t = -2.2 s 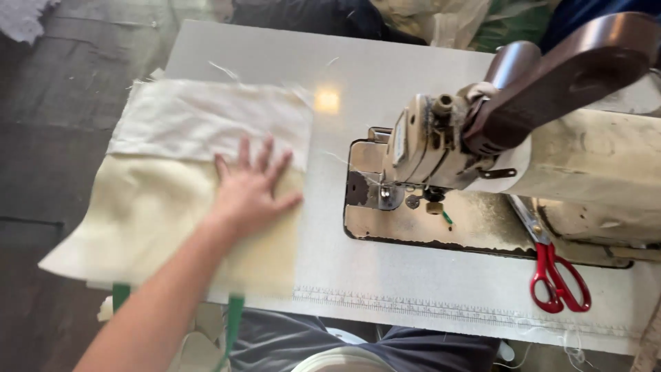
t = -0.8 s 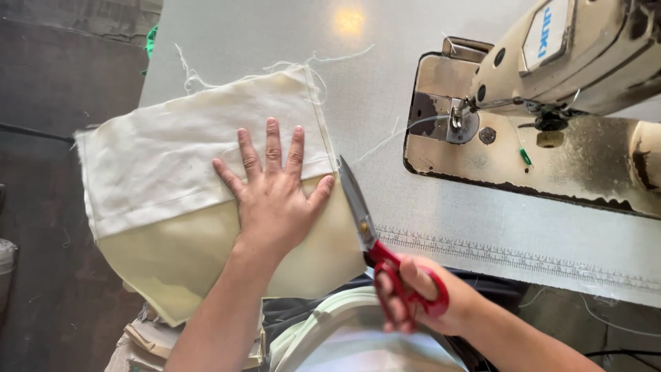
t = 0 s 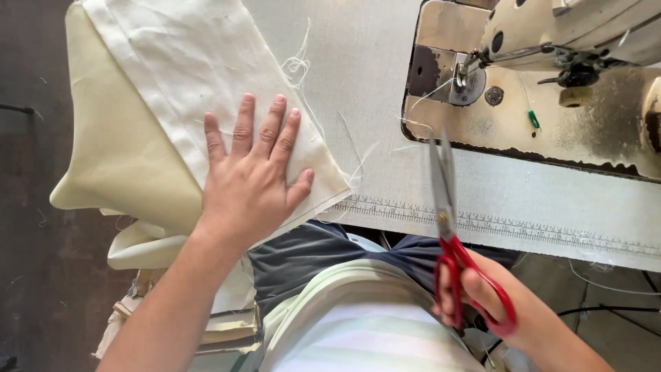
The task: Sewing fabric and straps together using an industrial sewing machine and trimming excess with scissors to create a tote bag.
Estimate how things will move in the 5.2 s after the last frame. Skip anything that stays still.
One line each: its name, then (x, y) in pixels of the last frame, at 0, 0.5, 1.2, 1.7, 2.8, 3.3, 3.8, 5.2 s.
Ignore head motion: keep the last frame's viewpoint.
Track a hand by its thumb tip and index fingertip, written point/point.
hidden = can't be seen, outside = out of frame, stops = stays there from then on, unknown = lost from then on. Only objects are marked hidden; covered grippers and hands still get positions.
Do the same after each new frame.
cream tote bag panel with green straps: (186, 119) (187, 127) (178, 114) (172, 117) (60, 115) (143, 92) (214, 72) (306, 126)
red-handled scissors: (448, 236) (404, 239) (371, 183) (425, 227) (631, 166) outside stops
left hand: (313, 174)/(296, 110) (325, 164)/(296, 100) (320, 155)/(284, 101) (304, 142)/(285, 119) (101, 229)/(80, 198) unknown
right hand: (470, 274)/(445, 289) (414, 290)/(411, 284) (383, 234)/(395, 235) (450, 281)/(455, 286) (587, 206)/(617, 218) (368, 294)/(344, 162) unknown

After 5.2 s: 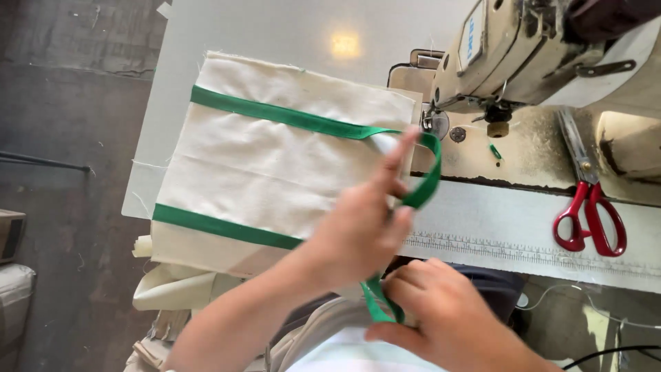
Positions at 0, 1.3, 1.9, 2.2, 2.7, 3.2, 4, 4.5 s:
cream tote bag panel with green straps: (284, 170) (290, 177) (306, 168) (295, 177) (294, 180) (291, 179) (299, 182) (301, 182)
left hand: (397, 211)/(403, 127) (396, 118)/(385, 95) (400, 131)/(389, 122) (398, 109)/(389, 100) (395, 123)/(391, 111) (400, 135)/(398, 119) (419, 159)/(418, 120) (421, 161)/(413, 124)
right hand: (372, 319)/(392, 295) (537, 128)/(543, 119) (388, 290)/(367, 262) (375, 285)/(366, 277) (372, 290)/(361, 284) (370, 288)/(363, 281) (379, 294)/(371, 290) (384, 298)/(374, 290)

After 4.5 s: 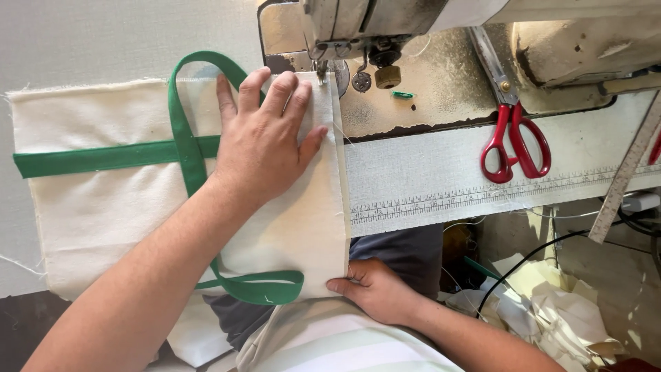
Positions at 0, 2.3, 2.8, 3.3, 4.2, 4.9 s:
cream tote bag panel with green straps: (186, 191) (197, 172) (190, 176) (223, 176) (204, 175) (190, 177)
left hand: (325, 127)/(304, 81) (348, 115)/(355, 95) unknown
right hand: (329, 284)/(318, 276) (337, 258)/(324, 250) (336, 262)/(323, 255) (349, 263)/(342, 250) (344, 270)/(334, 262) (359, 264)/(366, 252)

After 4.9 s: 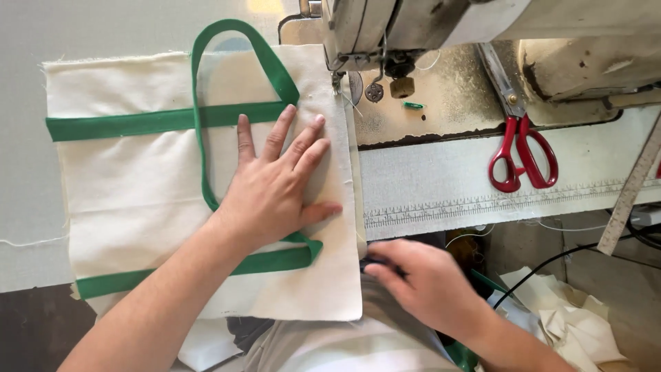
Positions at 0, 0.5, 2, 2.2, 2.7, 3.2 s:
cream tote bag panel with green straps: (207, 186) (200, 144) (213, 155) (212, 150) (200, 119) (194, 71)
left hand: (341, 207)/(323, 141) (337, 170)/(321, 100) (101, 265)/(106, 286) (99, 267)/(108, 295) (86, 246)/(79, 256) (82, 185)/(66, 205)
right hand: (366, 275)/(373, 263) (380, 212)/(349, 202) (367, 248)/(350, 241) (372, 253)/(354, 242) (353, 232)/(347, 217) (355, 189)/(345, 164)

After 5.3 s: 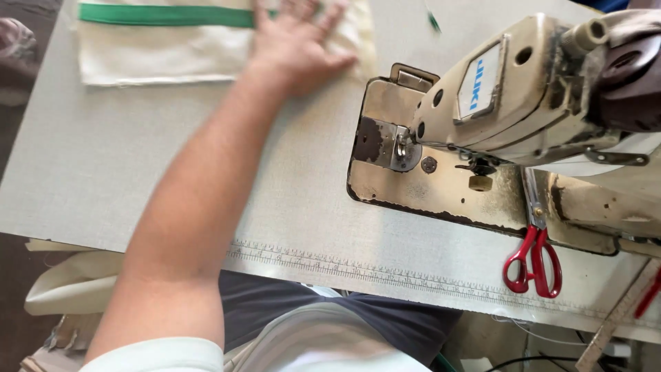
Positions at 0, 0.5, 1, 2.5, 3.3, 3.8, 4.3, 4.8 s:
cream tote bag panel with green straps: (222, 31) (206, 124) (211, 149) (206, 188) (213, 207) (215, 207) (221, 198) (195, 200)
red-handled scissors: (537, 227) (537, 227) (537, 227) (361, 310) (352, 318) stops
left hand: (356, 56)/(340, 3) (344, 240)/(329, 167) (352, 236)/(336, 170) (349, 262)/(324, 170) (354, 308)/(329, 212) (355, 307)/(329, 213) (355, 332)/(331, 231) (352, 239)/(328, 139)

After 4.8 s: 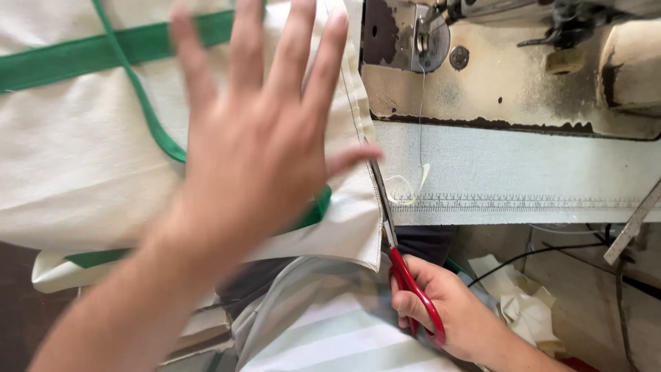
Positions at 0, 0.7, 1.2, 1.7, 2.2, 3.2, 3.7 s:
cream tote bag panel with green straps: (170, 134) (187, 133) (192, 150) (186, 155) (182, 161) (190, 183) (182, 184)
red-handled scissors: (393, 246) (393, 247) (399, 263) (425, 288) (398, 249) (392, 251) (384, 231)
left hand: (393, 155)/(341, 14) (362, 174)/(328, 50) (364, 202)/(333, 84) (352, 176)/(327, 88) (357, 190)/(324, 70) (359, 221)/(329, 104) (357, 222)/(324, 106)
right hand: (395, 297)/(400, 300) (396, 300)/(392, 296) (412, 318)/(400, 314) (433, 341)/(431, 336) (396, 304)/(404, 295) (397, 308)/(399, 303) (383, 285)/(399, 291)

